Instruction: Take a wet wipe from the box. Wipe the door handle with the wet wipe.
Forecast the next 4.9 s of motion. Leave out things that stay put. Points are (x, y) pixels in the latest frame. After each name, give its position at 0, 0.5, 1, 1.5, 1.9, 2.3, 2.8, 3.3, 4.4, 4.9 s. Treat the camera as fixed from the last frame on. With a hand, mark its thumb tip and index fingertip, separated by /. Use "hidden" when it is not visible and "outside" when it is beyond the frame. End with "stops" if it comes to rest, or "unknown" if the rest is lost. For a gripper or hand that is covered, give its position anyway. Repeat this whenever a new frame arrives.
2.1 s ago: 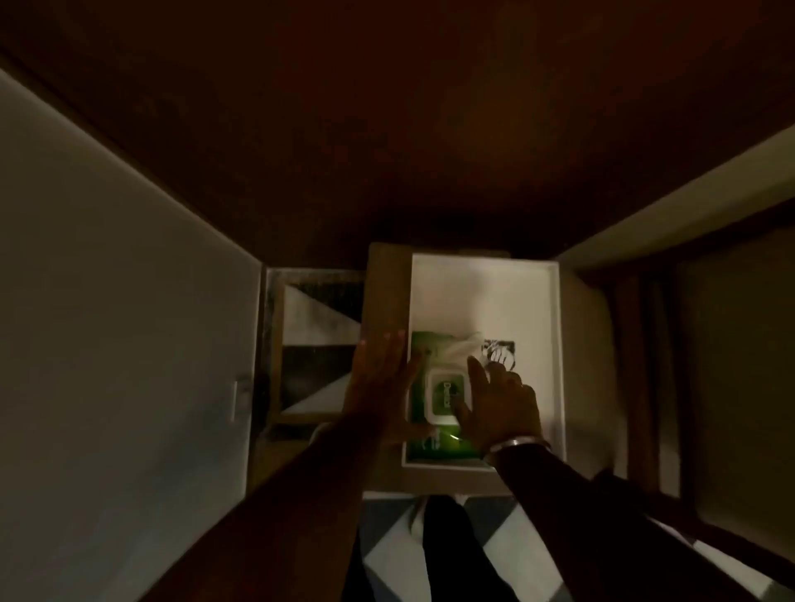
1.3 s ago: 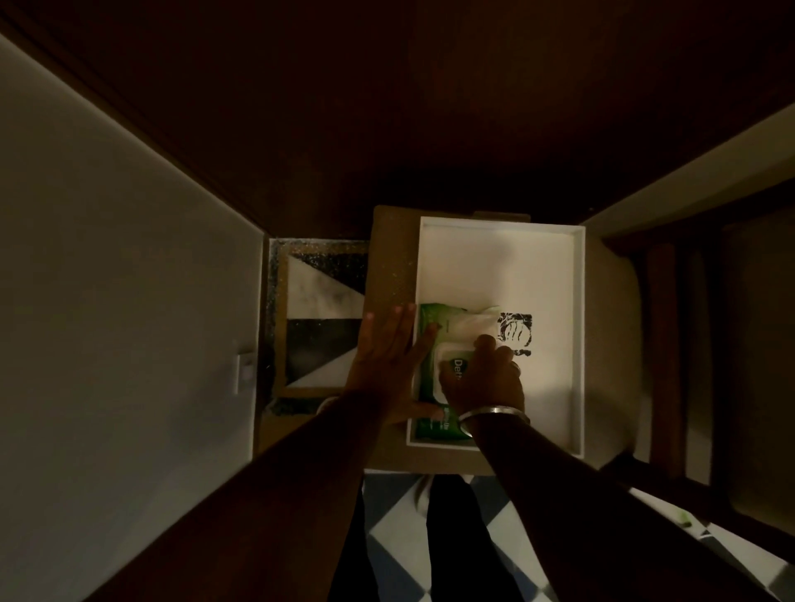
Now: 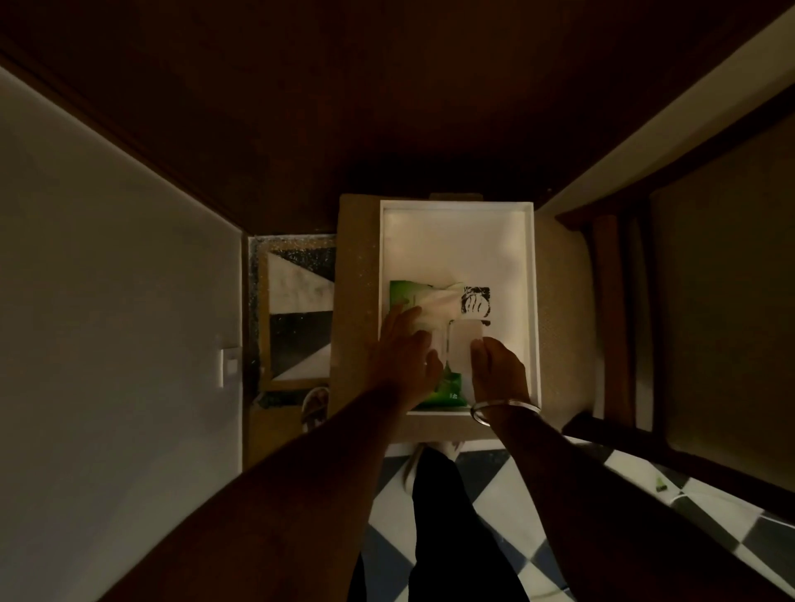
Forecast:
white wet wipe: hidden (358, 315) (297, 290) hidden hidden hidden hidden hidden hidden hidden
green wet wipe pack with flip lid: (430, 344) (423, 344) (403, 370) (403, 370) hidden hidden hidden hidden hidden hidden
left hand: (431, 351)/(422, 348) (352, 320)/(359, 309) (269, 261)/(282, 253) unknown
right hand: (476, 341)/(469, 353) (401, 373)/(420, 330) (320, 273)/(331, 275) unknown

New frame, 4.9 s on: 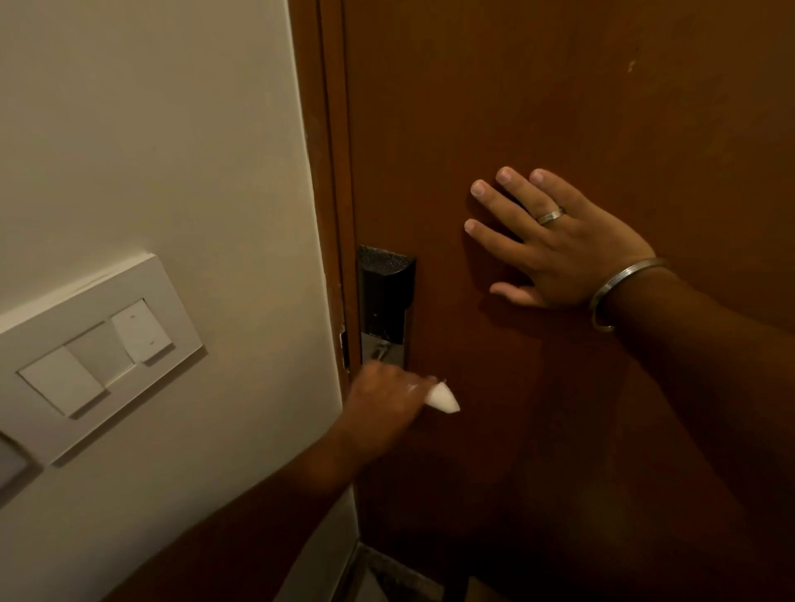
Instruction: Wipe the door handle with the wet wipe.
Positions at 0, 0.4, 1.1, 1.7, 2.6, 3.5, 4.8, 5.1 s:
white wet wipe: (440, 397) (419, 388) (406, 396) (433, 389) (386, 363) (364, 364) (387, 363) (388, 366)
left hand: (418, 413)/(426, 379) (399, 410)/(409, 383) (399, 403)/(399, 372) (403, 399)/(409, 374) (374, 376)/(379, 359) (359, 381)/(355, 378) (360, 381)/(377, 357) (371, 378)/(378, 356)

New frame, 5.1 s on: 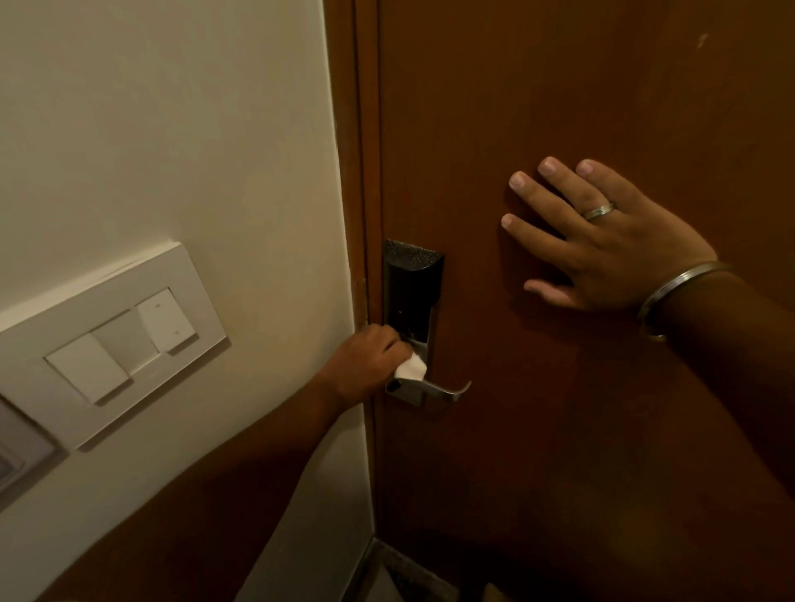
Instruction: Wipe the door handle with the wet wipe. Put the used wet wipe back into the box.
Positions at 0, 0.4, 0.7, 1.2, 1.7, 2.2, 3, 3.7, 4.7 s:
white wet wipe: (410, 366) (425, 378) (416, 371) (413, 382) (470, 393) (403, 375) (440, 384) (416, 375) outside
left hand: (392, 378)/(400, 355) (414, 402)/(426, 374) (399, 406)/(426, 372) (388, 396)/(405, 374) (444, 428)/(457, 394) (378, 394)/(394, 362) (428, 417)/(446, 385) (412, 405)/(426, 377) (588, 563)/outside
right hand: (522, 273)/(511, 196) (521, 275)/(510, 197) (521, 274)/(510, 197) (523, 274)/(512, 198) (522, 271)/(512, 197) (522, 274)/(511, 199) (522, 273)/(511, 197) (524, 275)/(514, 201) outside

